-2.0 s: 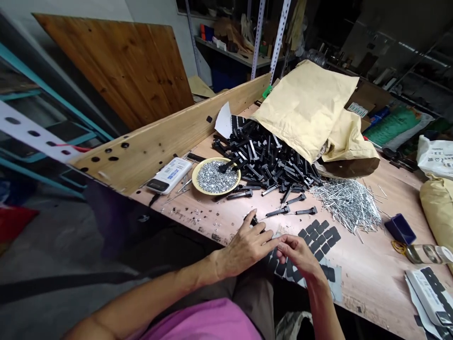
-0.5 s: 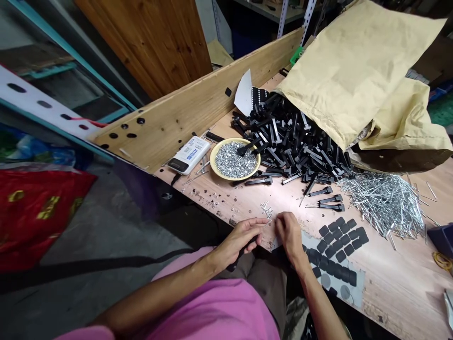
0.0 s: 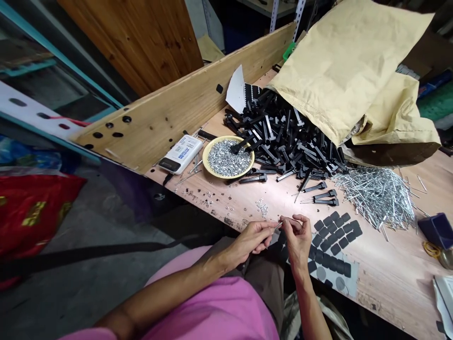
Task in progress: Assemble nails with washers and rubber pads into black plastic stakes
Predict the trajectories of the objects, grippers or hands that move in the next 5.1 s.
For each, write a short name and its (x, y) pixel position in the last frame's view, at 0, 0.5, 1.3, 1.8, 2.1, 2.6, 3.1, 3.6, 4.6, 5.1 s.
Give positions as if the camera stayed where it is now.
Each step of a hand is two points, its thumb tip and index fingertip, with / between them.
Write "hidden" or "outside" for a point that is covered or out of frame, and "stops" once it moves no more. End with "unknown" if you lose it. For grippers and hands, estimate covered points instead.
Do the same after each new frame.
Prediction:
black plastic stake with nail: (255, 244) (255, 245) (263, 242) (270, 243) (276, 244) (282, 244) (338, 248) (343, 251) (371, 266) (377, 262)
left hand: (277, 229)/(282, 225) (279, 230)/(284, 225) (283, 236)/(287, 233) (283, 240)/(285, 247) (284, 241)/(290, 243) (293, 235)/(293, 235) (310, 235)/(308, 227) (305, 240)/(304, 236) (281, 241)/(287, 239) (282, 240)/(287, 238)
right hand: (284, 220)/(292, 219) (286, 226)/(292, 225) (289, 231)/(283, 229) (289, 239)/(283, 238) (292, 241)/(287, 240) (308, 229)/(296, 237) (330, 240)/(324, 238) (334, 246)/(335, 241) (354, 250)/(347, 253) (357, 246)/(350, 251)

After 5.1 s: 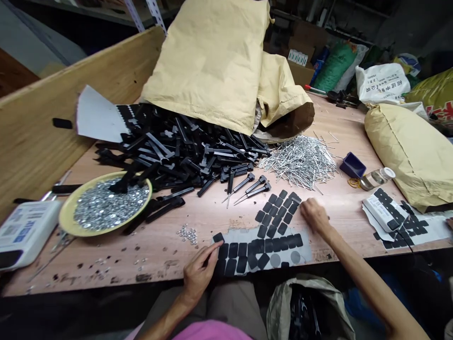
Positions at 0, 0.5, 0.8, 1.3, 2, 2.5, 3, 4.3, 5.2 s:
black plastic stake with nail: (318, 214) (308, 222) (313, 238) hidden hidden hidden hidden hidden hidden
black plastic stake with nail: (259, 191) (259, 191) (259, 191) (259, 191) (252, 193) (173, 258) (137, 309) (171, 276) (187, 266)
left hand: (216, 251)/(225, 245) (217, 251)/(226, 245) (215, 252)/(225, 246) (213, 248)/(223, 242) (212, 223)/(226, 219) (151, 235)/(167, 239) (153, 249)/(166, 240) (186, 247)/(204, 235) (195, 261)/(210, 259)
right hand: (299, 210)/(298, 217) (289, 215)/(289, 222) (298, 225)/(297, 230) (306, 276)/(306, 270) (257, 192)/(257, 195) (187, 250)/(194, 250) (199, 222)/(200, 226) (199, 238)/(199, 236) (196, 256)/(202, 258)

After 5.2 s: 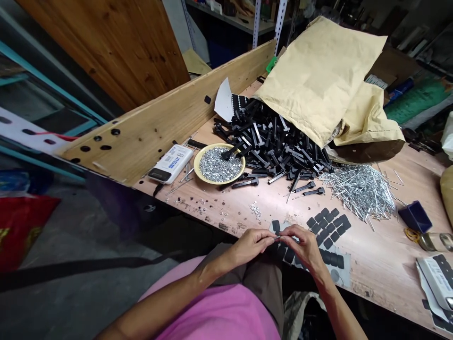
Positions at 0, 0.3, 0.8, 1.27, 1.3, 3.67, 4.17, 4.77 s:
black plastic stake with nail: (268, 240) (270, 242) (274, 245) (277, 247) (278, 247) (365, 248) (365, 265) hidden
left hand: (275, 239)/(280, 242) (275, 241)/(281, 245) (278, 245)/(284, 249) (282, 245)/(288, 247) (283, 246)/(288, 249) (267, 238)/(272, 234) (266, 237)/(270, 232) (271, 227)/(276, 223)
right hand: (280, 236)/(278, 239) (282, 243)/(278, 242) (284, 242)/(283, 247) (287, 239)/(284, 243) (287, 238)/(286, 244) (345, 232)/(338, 236) (340, 246)/(336, 251) (315, 209)/(307, 206)

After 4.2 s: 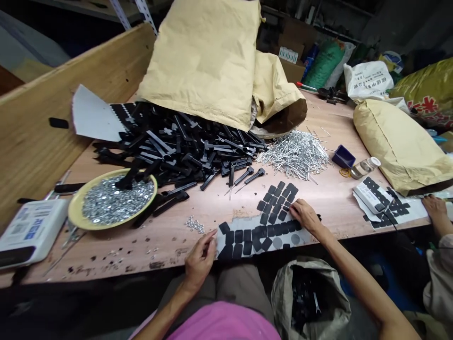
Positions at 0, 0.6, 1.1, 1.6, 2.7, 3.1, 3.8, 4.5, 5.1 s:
black plastic stake with nail: (255, 177) (255, 177) (216, 195) (160, 241) (165, 266) (172, 256) (182, 256) (199, 249) (203, 248)
left hand: (211, 242)/(216, 234) (208, 231)/(215, 223) (197, 201)/(207, 198) (152, 210)/(164, 214) (182, 225)/(185, 225) (188, 226)/(202, 220) (192, 232)/(212, 220) (207, 244)/(216, 248) (210, 244)/(221, 241)
right hand: (290, 209)/(290, 215) (254, 189)/(247, 189) (209, 196)/(205, 193) (184, 215)/(179, 207) (199, 216)/(200, 220) (199, 215)/(206, 210) (205, 226)/(197, 222) (207, 244)/(209, 243) (209, 244)/(210, 244)

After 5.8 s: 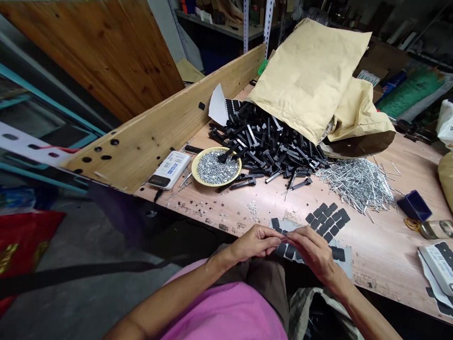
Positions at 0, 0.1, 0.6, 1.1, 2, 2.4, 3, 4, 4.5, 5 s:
black plastic stake with nail: (275, 241) (271, 238) (276, 241) (281, 239) (285, 240) (284, 238) (286, 242) (288, 240) (286, 248) (286, 246)
left hand: (284, 240)/(288, 242) (285, 237)/(287, 237) (286, 239)/(289, 242) (285, 241)/(291, 240) (287, 241)/(292, 243) (289, 239)/(292, 242) (293, 243)/(294, 248) (289, 240)/(293, 240) (300, 247)/(290, 258) (300, 244)/(292, 255)
right hand: (292, 240)/(285, 238) (294, 236)/(286, 234) (291, 239)/(285, 238) (294, 238)/(290, 239) (294, 242)/(290, 242) (299, 244)/(291, 239) (300, 247)/(292, 243) (299, 238)/(295, 245) (305, 252)/(291, 249) (299, 248)/(292, 248)

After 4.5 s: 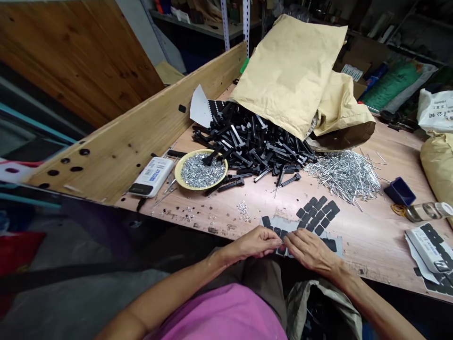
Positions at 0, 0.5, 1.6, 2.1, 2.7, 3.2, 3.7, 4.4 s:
black plastic stake with nail: (274, 244) (274, 241) (292, 243) (358, 229) (358, 223) (340, 232) hidden hidden
left hand: (287, 241)/(279, 253) (285, 238)/(281, 250) (296, 216)/(297, 214) (274, 237)/(277, 227) (275, 235)/(277, 224) (277, 235)/(277, 223) (275, 236)/(274, 222) (271, 230)/(280, 222)
right hand: (293, 245)/(279, 244) (286, 242)/(280, 243) (292, 226)/(286, 233) (343, 216)/(338, 219) (329, 223)/(323, 227) (323, 225)/(320, 228) (349, 278)/(344, 282) (287, 184)/(287, 197)

